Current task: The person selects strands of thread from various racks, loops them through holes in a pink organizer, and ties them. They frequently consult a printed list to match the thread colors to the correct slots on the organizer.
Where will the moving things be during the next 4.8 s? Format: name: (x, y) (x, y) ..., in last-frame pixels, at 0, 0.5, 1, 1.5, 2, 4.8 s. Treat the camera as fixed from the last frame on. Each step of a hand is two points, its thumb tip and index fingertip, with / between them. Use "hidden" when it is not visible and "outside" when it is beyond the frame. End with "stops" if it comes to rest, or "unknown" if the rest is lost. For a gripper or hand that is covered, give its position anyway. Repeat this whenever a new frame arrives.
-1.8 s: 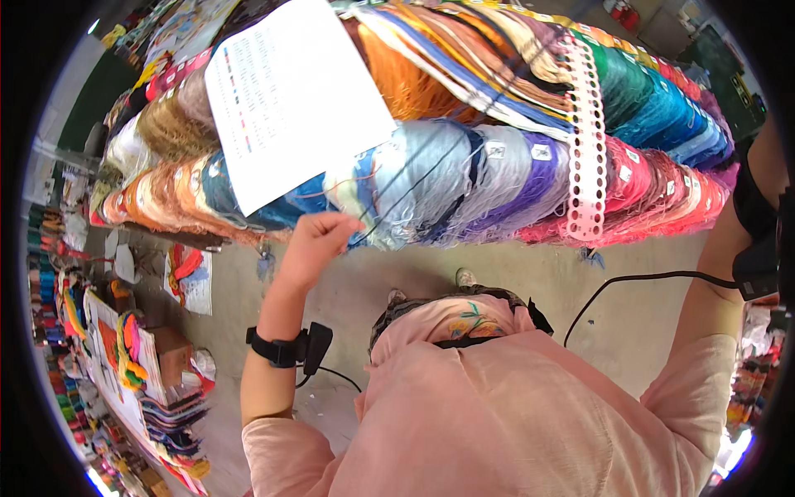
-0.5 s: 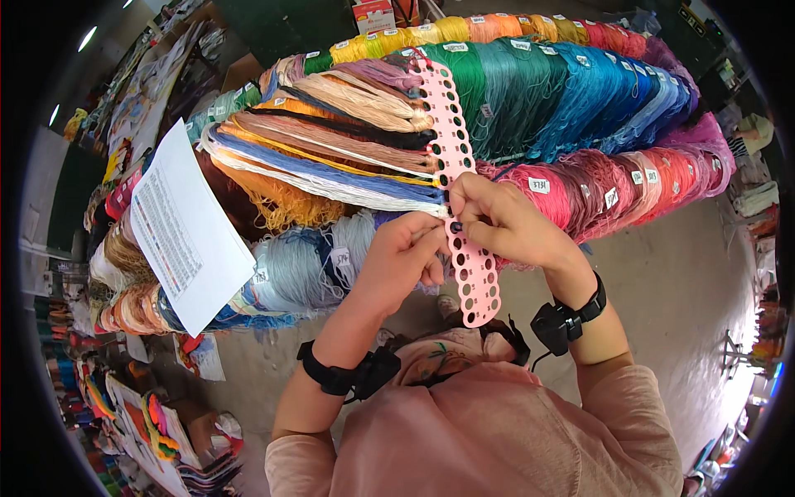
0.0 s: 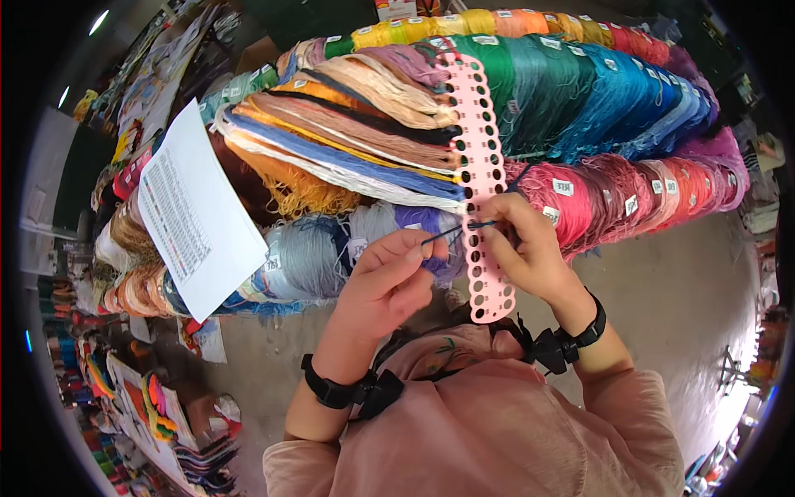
pink thread organizer with threads: (481, 184) (478, 181) (443, 192) (274, 263) (174, 399) (95, 253)
printed color list: (199, 211) (199, 211) (199, 211) (96, 337) (103, 375) (100, 374)
navy blue thread strand: (457, 229) (330, 266) (180, 367) (131, 404) (111, 421) (97, 379)
left hand: (412, 247)/(432, 236) (226, 298)/(235, 309) (130, 356)/(133, 350) (83, 357)/(86, 348) (96, 388)/(96, 382) (94, 388)/(94, 382)
right hand: (492, 236)/(486, 222) (416, 244)/(408, 204) (243, 290)/(230, 247) (97, 393)/(83, 381) (95, 427)/(91, 428) (62, 368)/(57, 362)

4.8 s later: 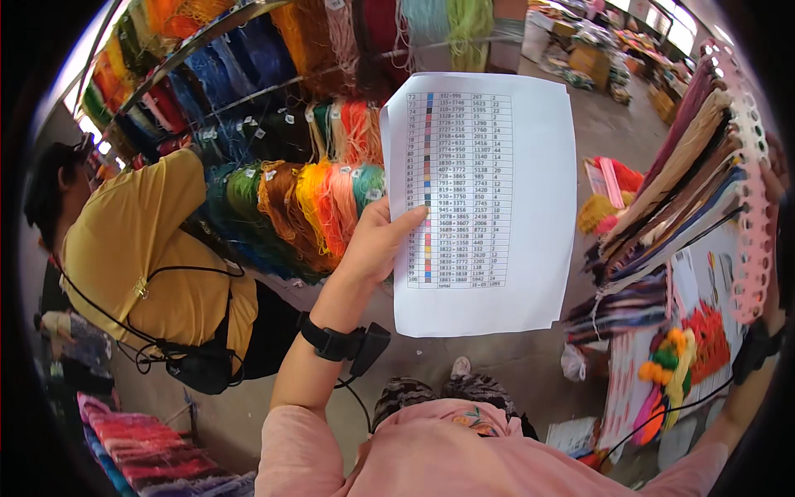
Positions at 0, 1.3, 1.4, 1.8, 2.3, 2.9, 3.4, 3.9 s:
pink thread organizer with threads: (753, 186) (445, 176) (436, 172) (443, 174) (437, 156) (430, 153) (424, 157) (424, 156)
printed color list: (479, 205) (420, 186) stops
left hand: (423, 209)/(433, 198) (265, 132)/(270, 132) (243, 130)/(247, 130) (218, 134)/(219, 135) (221, 126)/(221, 131) (241, 143)/(243, 130) (239, 161)/(247, 158) (231, 127)/(229, 129)
right hand: (761, 154)/(762, 134) (450, 163)/(449, 144) (440, 162)/(440, 139) (444, 166)/(447, 144) (445, 156)/(443, 135) (434, 161)/(438, 143) (425, 161)/(429, 145) (426, 157)/(430, 143)

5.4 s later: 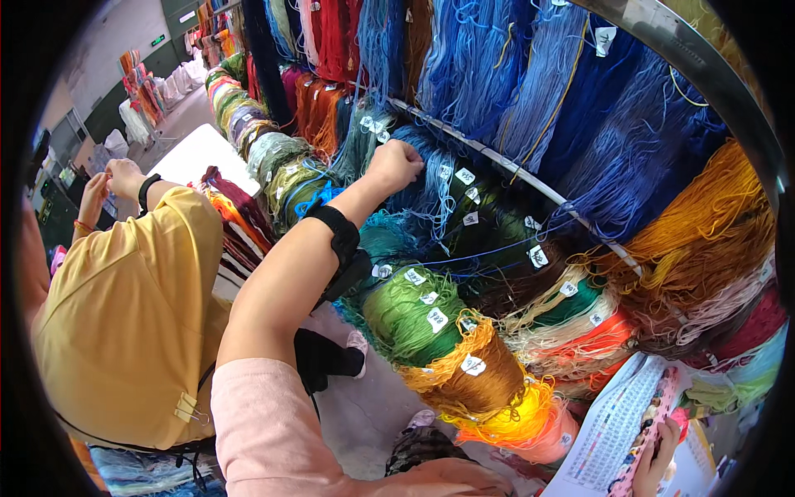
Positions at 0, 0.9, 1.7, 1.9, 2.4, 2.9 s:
left hand: (420, 167)/(417, 167) (417, 164)/(410, 162) (415, 141)/(413, 152) (409, 143)/(400, 152) (406, 124)/(402, 137) (412, 121)/(407, 132)

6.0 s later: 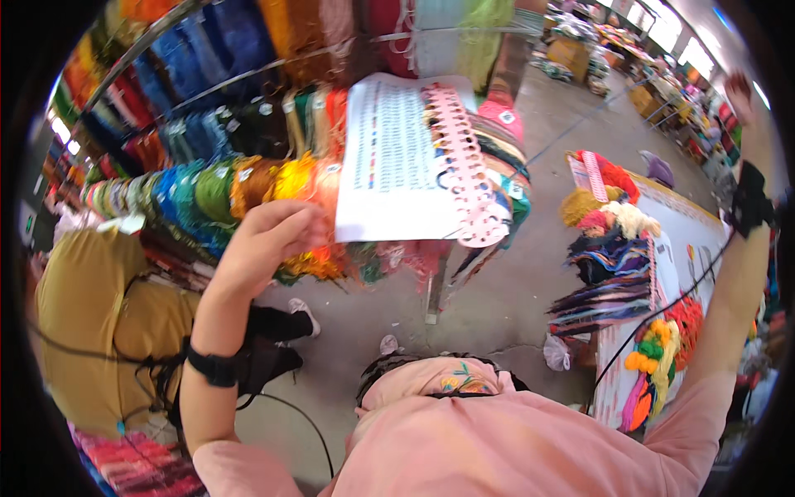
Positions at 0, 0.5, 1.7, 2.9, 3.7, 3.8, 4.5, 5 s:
pink thread organizer with threads: (462, 162) (462, 162) (459, 159) (456, 151) (456, 152) (456, 149) (484, 145) (475, 149)
steel blue thread strand: (544, 149) (460, 164) (448, 162) (414, 242) (446, 216) stops
left hand: (311, 210)/(328, 215) (444, 175)/(452, 182) (444, 160)/(449, 165) (304, 350)/(300, 357) (376, 167)/(373, 143) (377, 168)/(375, 141) (380, 169)/(384, 139) (374, 169)/(378, 147)

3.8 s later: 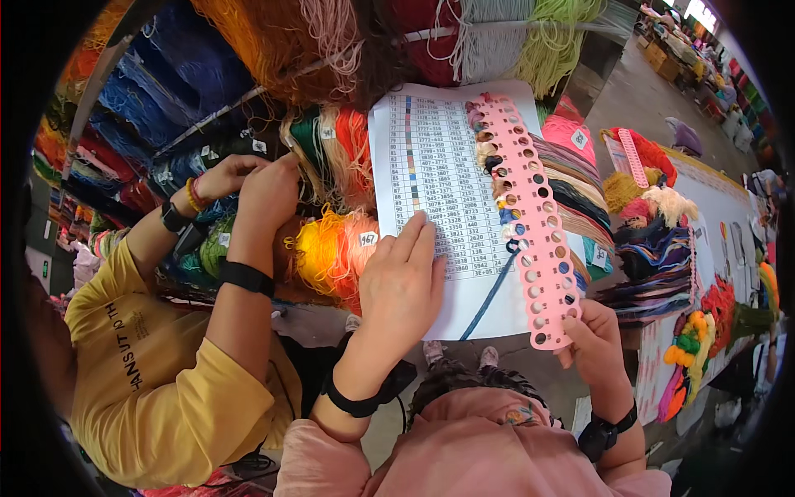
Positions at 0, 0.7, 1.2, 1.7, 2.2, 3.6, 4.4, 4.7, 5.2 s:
pink thread organizer with threads: (532, 217) (568, 215) (558, 222) (560, 240) (563, 243) (567, 230) (568, 228) (551, 240) (551, 240)
left hand: (437, 264)/(430, 228) (440, 263)/(440, 218) (432, 264)/(433, 230) (364, 213)/(362, 200) (380, 236)/(375, 234) (273, 154)/(273, 157) (249, 130)/(255, 127) (247, 131)/(263, 128) (237, 121)/(265, 128)
right hand: (568, 322)/(560, 331) (605, 309)/(592, 312) (595, 313)/(577, 316) (644, 301)/(642, 301) (558, 233)/(553, 221) (534, 221)/(528, 214) (542, 214)/(532, 204) (341, 118)/(335, 124) (258, 146)/(261, 150)

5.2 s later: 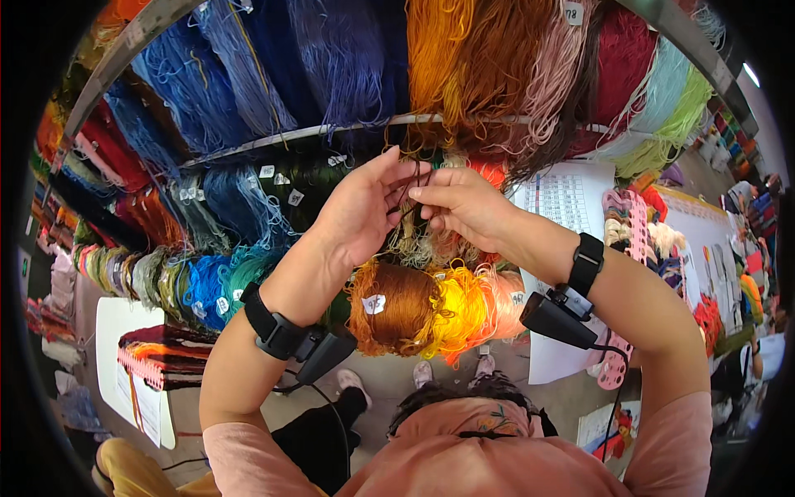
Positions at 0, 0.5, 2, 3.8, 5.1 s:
dark brown thread strand: (411, 196) (436, 173) (369, 318) (685, 341) (645, 322)
left hand: (396, 150)/(426, 168) (406, 150)/(440, 172) (337, 324)/(354, 322) (655, 332)/(647, 332) (640, 330)/(640, 325)
right hand: (415, 189)/(412, 195) (418, 182)/(413, 185) (511, 246)/(487, 224) unknown

